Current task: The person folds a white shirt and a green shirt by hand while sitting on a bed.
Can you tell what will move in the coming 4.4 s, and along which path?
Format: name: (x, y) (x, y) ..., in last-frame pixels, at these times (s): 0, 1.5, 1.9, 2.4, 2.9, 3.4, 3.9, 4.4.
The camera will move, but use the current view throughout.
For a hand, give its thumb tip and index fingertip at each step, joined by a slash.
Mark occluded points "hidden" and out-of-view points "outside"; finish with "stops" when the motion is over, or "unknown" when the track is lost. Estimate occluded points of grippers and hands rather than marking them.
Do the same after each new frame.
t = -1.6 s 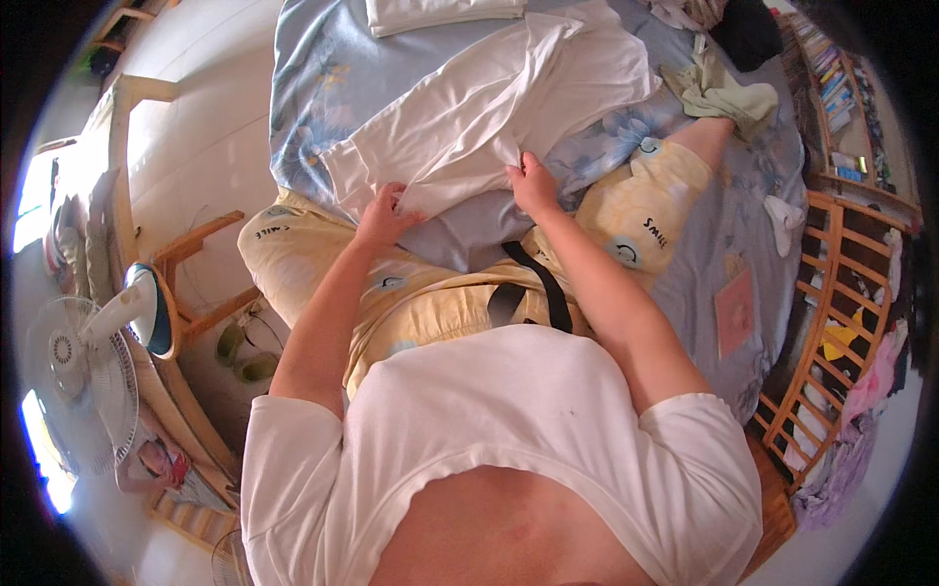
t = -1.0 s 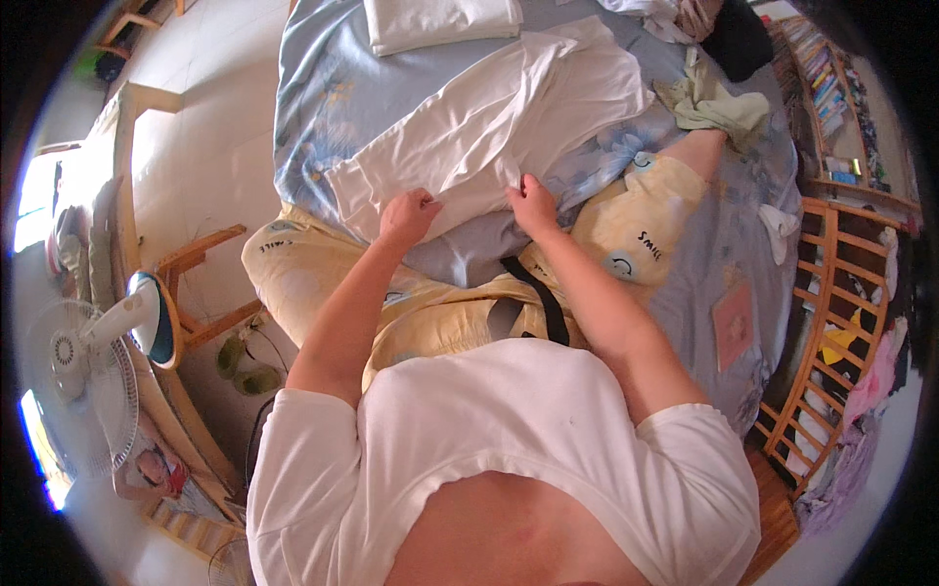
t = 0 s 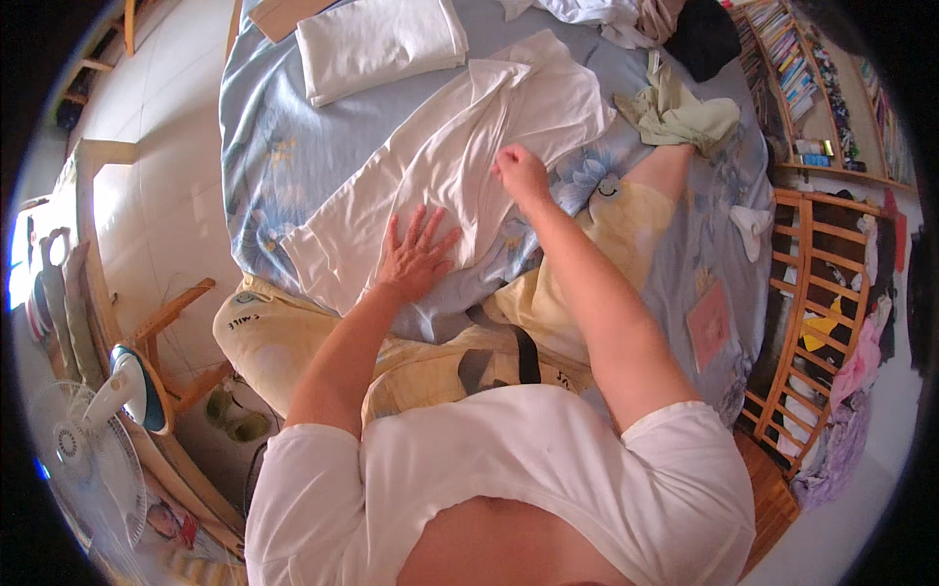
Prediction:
white shirt: (448, 168) (449, 177) (455, 178) (450, 178) (446, 179) (442, 195) (440, 181) (447, 178)
right hand: (496, 154)/(498, 159) (576, 53)/(576, 52) (587, 98)/(595, 95) (489, 127)/(489, 121) (466, 112)/(471, 109) (397, 172)/(392, 159) (457, 88)/(455, 77) (513, 85)/(516, 85)

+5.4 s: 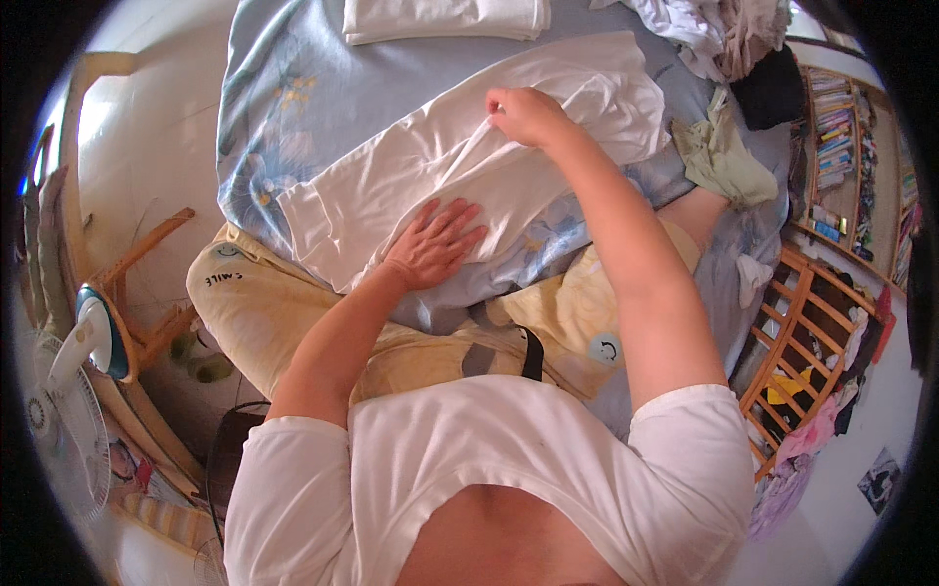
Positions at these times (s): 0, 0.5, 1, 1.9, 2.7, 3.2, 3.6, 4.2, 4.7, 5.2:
white shirt: (472, 161) (469, 163) (482, 156) (489, 156) (489, 158) (484, 156) (487, 155) (487, 156) (487, 155) (489, 149)
right hand: (495, 124)/(494, 115) (475, 118)/(473, 111) (567, 93)/(554, 85) (557, 96)/(556, 108) (624, 88)/(637, 87) (576, 78)/(584, 87) (591, 83)/(587, 74) (605, 90)/(611, 77) (616, 86)/(634, 76) (545, 85)/(547, 81)

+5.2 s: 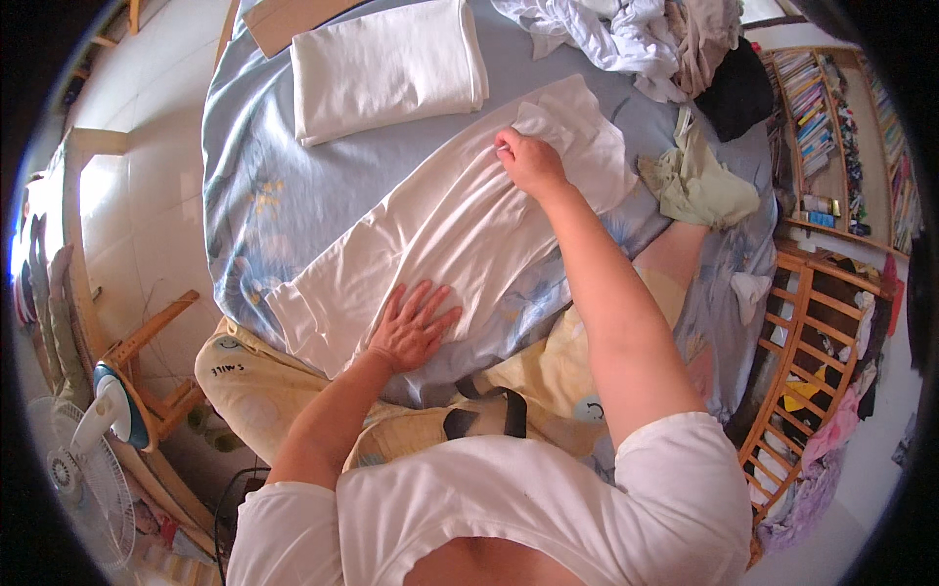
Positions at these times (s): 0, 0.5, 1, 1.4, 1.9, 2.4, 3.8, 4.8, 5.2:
white shirt: (455, 227) (452, 230) (450, 229) (451, 231) (452, 224) (450, 225) (440, 244) (492, 222) (523, 194)
left hand: (437, 337)/(459, 312) (439, 340)/(459, 315) (436, 338)/(457, 312) (439, 337)/(457, 311) (439, 338)/(459, 313) (438, 340)/(458, 316) (325, 338)/(296, 324) (344, 283)/(343, 269) (512, 204)/(486, 171)
right hand: (501, 150)/(502, 145) (514, 146)/(516, 139) (504, 190)/(507, 180) (527, 171)/(531, 161) (515, 188)/(529, 166) (568, 121)/(575, 122) (427, 344)/(413, 318) (435, 312)/(427, 295) (515, 241)/(508, 229)

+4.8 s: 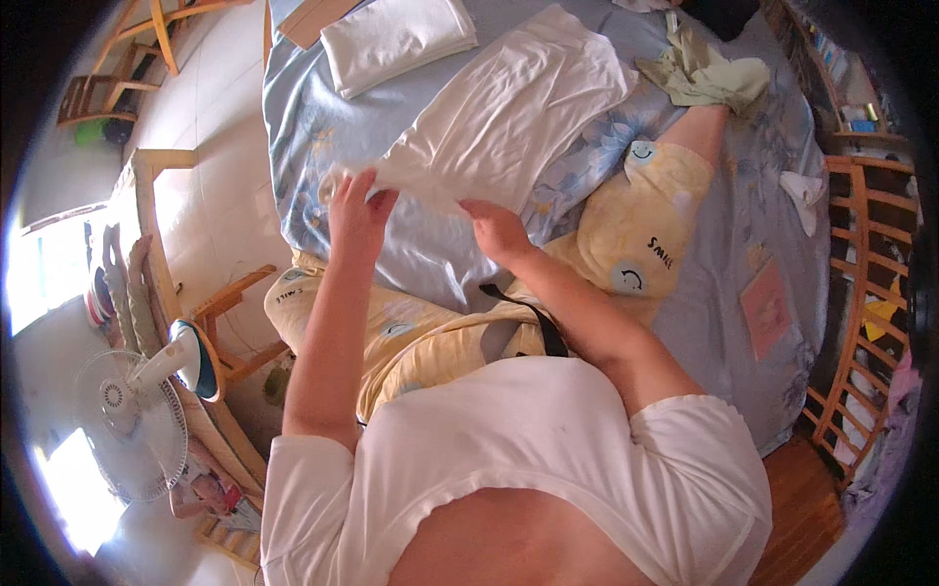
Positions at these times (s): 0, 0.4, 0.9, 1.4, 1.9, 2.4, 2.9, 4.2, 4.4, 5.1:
white shirt: (502, 120) (532, 102) (527, 105) (525, 106) (523, 101) (522, 101) (524, 109) (492, 146) stops
left hand: (377, 174)/(378, 167) (514, 101)/(491, 85) (450, 121)/(425, 118) (510, 195)/(505, 187) (510, 187)/(506, 186) (505, 192)/(504, 187) (461, 157)/(455, 142) (404, 191)/(394, 189) (409, 207)/(400, 190) (450, 245)/(463, 207)
right hand: (473, 217)/(465, 202) (540, 149)/(535, 144) (532, 186)/(531, 186) (523, 196)/(533, 183) (522, 185)/(525, 182) (516, 182)/(516, 175) (517, 185)/(528, 171) (527, 238)/(528, 225) (519, 242)/(521, 226) (500, 256)/(495, 236)

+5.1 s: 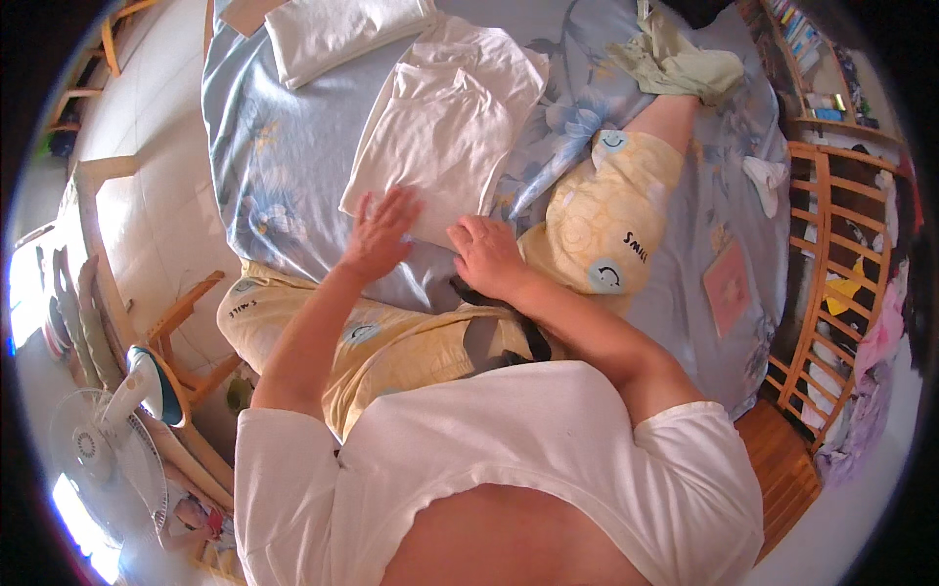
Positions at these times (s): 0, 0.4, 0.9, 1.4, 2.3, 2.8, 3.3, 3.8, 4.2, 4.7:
white shirt: (443, 135) (447, 127) (426, 173) (362, 126) (300, 217) (431, 166) stops
left hand: (408, 243)/(420, 202) (370, 205)/(384, 184) (329, 248)/(339, 235) unknown
right hand: (462, 253)/(457, 232) (459, 230)/(456, 221) (481, 249)/(465, 228) unknown

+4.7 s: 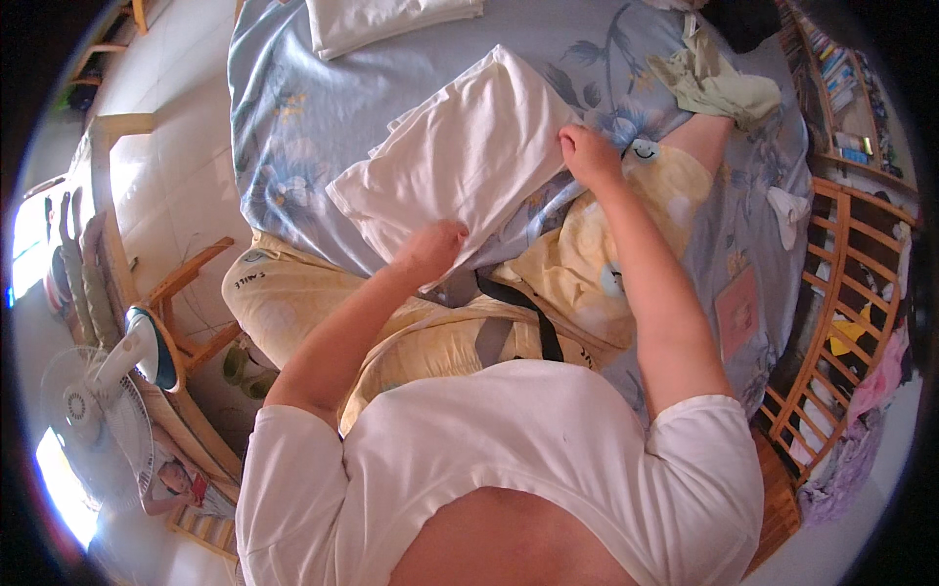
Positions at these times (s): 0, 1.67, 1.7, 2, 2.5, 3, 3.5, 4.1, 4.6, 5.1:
white shirt: (458, 158) (460, 165) (461, 165) (463, 166) (466, 169) (479, 170) (460, 159) (460, 165) stops
left hand: (456, 238)/(460, 232) (440, 105)/(437, 102) (441, 105)/(439, 102) (443, 107)/(441, 104) (467, 99)/(472, 92) (493, 73)/(489, 63) (528, 109)/(526, 81) (349, 179)/(342, 168) (358, 178)/(353, 176) (396, 139)/(392, 136)
right hand: (564, 135)/(564, 132) (493, 132)/(497, 128) (493, 131)/(497, 128) (496, 128)/(499, 126) (520, 103)/(525, 98) (555, 94)/(560, 95) (552, 93)/(556, 93) (554, 77)/(558, 79) (537, 53)/(543, 51) (523, 145)/(529, 116)

